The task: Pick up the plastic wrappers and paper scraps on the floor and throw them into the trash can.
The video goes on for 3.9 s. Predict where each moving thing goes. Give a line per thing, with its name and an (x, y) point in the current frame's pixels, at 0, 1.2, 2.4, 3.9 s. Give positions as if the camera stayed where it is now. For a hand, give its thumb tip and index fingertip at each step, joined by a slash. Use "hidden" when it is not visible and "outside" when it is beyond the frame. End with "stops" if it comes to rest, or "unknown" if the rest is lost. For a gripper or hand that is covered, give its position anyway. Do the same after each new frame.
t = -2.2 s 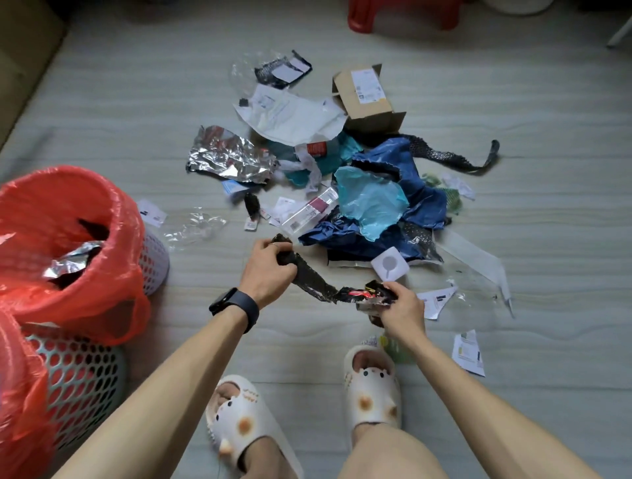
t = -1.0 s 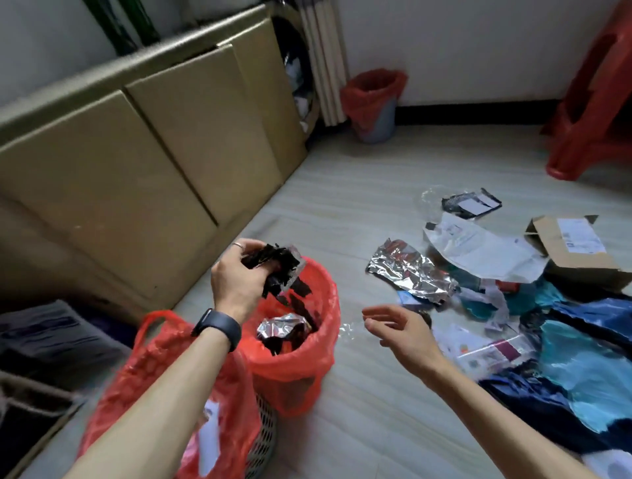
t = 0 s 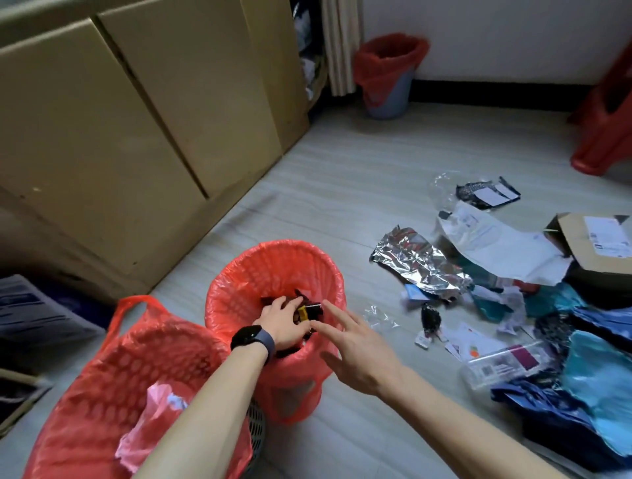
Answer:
black and yellow snack wrapper: (306, 314) hidden hidden (292, 300)
left hand: (308, 321)/(298, 297) outside outside outside
right hand: (324, 347)/(309, 317) outside outside outside

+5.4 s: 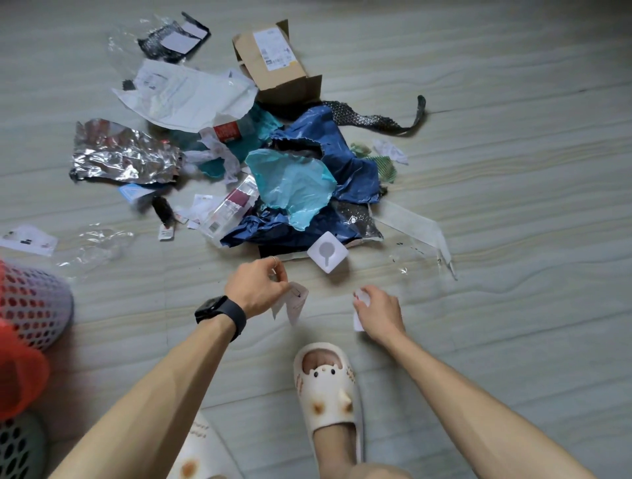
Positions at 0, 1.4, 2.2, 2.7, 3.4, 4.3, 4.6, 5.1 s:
long white paper scrap: (291, 299) outside outside outside outside hidden hidden hidden
torn white printed label: (360, 309) outside outside outside outside hidden hidden hidden
small white square package: (327, 252) outside outside hidden hidden hidden hidden hidden
left hand: (286, 281)/(281, 283) outside outside outside outside outside (97, 271)/(98, 228) (246, 283)/(246, 264)
right hand: (359, 297)/(360, 291) outside outside outside outside outside (205, 244)/(199, 218) (311, 233)/(329, 202)

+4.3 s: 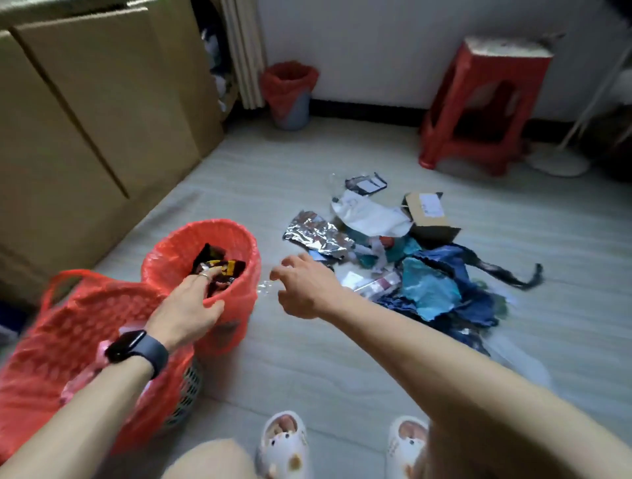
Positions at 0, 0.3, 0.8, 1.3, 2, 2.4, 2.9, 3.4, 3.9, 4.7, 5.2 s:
teal plastic wrapper: (430, 287) (430, 287) (430, 287) (411, 288) (408, 301) (411, 305) (435, 325) (427, 330) (439, 345) (450, 337) (451, 342)
small clear plastic scrap: hidden hidden hidden (506, 369) (506, 369) (506, 369) (506, 369) (490, 385) (493, 387) (470, 344) (474, 348)
left hand: (219, 305)/(219, 271) (349, 282)/(351, 263) (381, 337)/(380, 327) (353, 350)/(350, 344) (403, 310)/(404, 299) (387, 310)/(395, 304) (436, 332)/(431, 324) (421, 329)/(421, 328) (431, 349)/(427, 344) (449, 342)/(446, 324) (455, 348)/(452, 340)
right hand: (281, 289)/(270, 272) (403, 290)/(397, 278) (440, 321)/(455, 307) (423, 304)/(429, 301) (415, 312)/(411, 301) (403, 299)/(404, 305) (436, 339)/(431, 330) (481, 392)/(492, 392) (489, 393)/(484, 383) (460, 361)/(468, 347) (455, 347)/(459, 336)

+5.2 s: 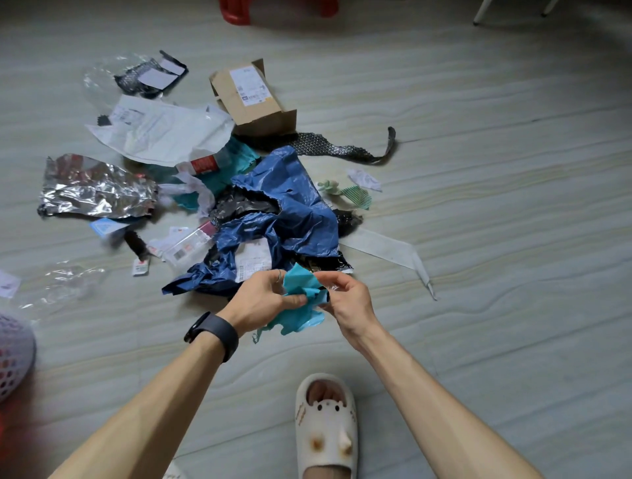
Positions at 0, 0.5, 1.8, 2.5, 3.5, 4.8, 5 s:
teal plastic wrapper: (299, 299) (266, 287) (13, 371) outside outside outside outside
long translucent white plastic strip: (389, 249) (381, 245) (101, 349) outside outside stops
left hand: (307, 301)/(304, 288) (269, 285)/(261, 278) (49, 355)/(43, 323) outside outside (213, 315)/(214, 306) (213, 341)/(209, 316)
right hand: (312, 292)/(311, 280) (383, 257)/(405, 239) (77, 323)/(67, 311) outside outside (276, 240)/(298, 213) (249, 229)/(289, 191)

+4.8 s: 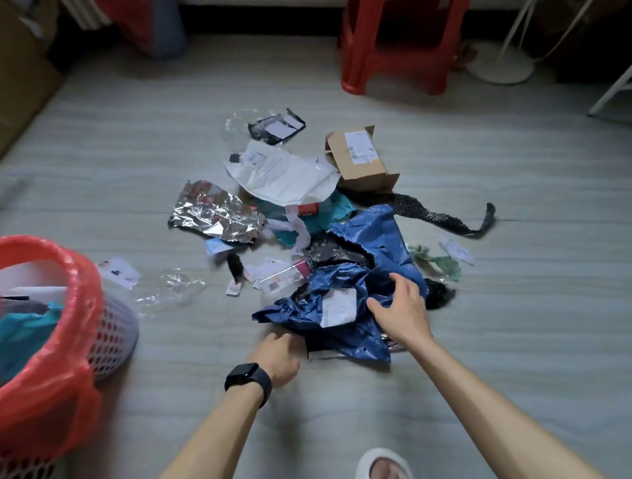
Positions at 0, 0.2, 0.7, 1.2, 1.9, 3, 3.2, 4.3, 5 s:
dark blue plastic mailer bag: (357, 281) (357, 281) (351, 292) (350, 292) (347, 289) (277, 412) (274, 399) (248, 388) (292, 437)
left hand: (294, 356)/(293, 345) (286, 382)/(283, 353) (261, 349)/(260, 338) (300, 341)/(294, 306) (317, 310)/(315, 282) (279, 458)/(240, 353) (295, 431)/(258, 376) (217, 414)/(262, 403) (286, 438)/(280, 409)
right hand: (370, 298)/(393, 275) (345, 280)/(386, 251) (361, 307)/(368, 306) (366, 295)/(413, 282) (370, 321)/(372, 305) (363, 379)/(323, 343) (323, 370)/(315, 330) (271, 400)/(267, 332) (303, 389)/(312, 345)

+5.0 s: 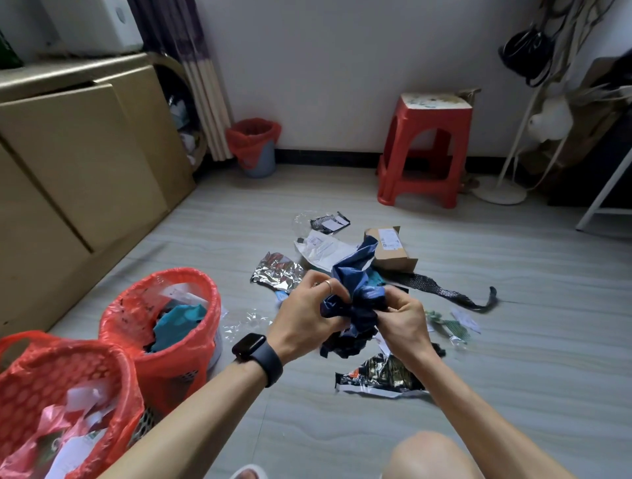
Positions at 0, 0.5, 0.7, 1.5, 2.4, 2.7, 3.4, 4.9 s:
dark blue plastic mailer bag: (355, 299) (341, 296) (322, 287) (10, 326) (51, 445) (36, 433) outside hidden
left hand: (350, 317)/(351, 296) (330, 301)/(337, 294) (324, 289)/(309, 263) (32, 352)/(6, 348) (72, 444)/(78, 440) (74, 433)/(78, 437) (89, 381)/(107, 363) (325, 392)/(313, 379)
right hand: (355, 310)/(361, 289) (351, 310)/(348, 293) (341, 301)/(336, 286) (103, 354)/(110, 338) (110, 402)/(124, 358) (106, 401)/(117, 365) (152, 380)/(152, 368) (384, 380)/(402, 361)

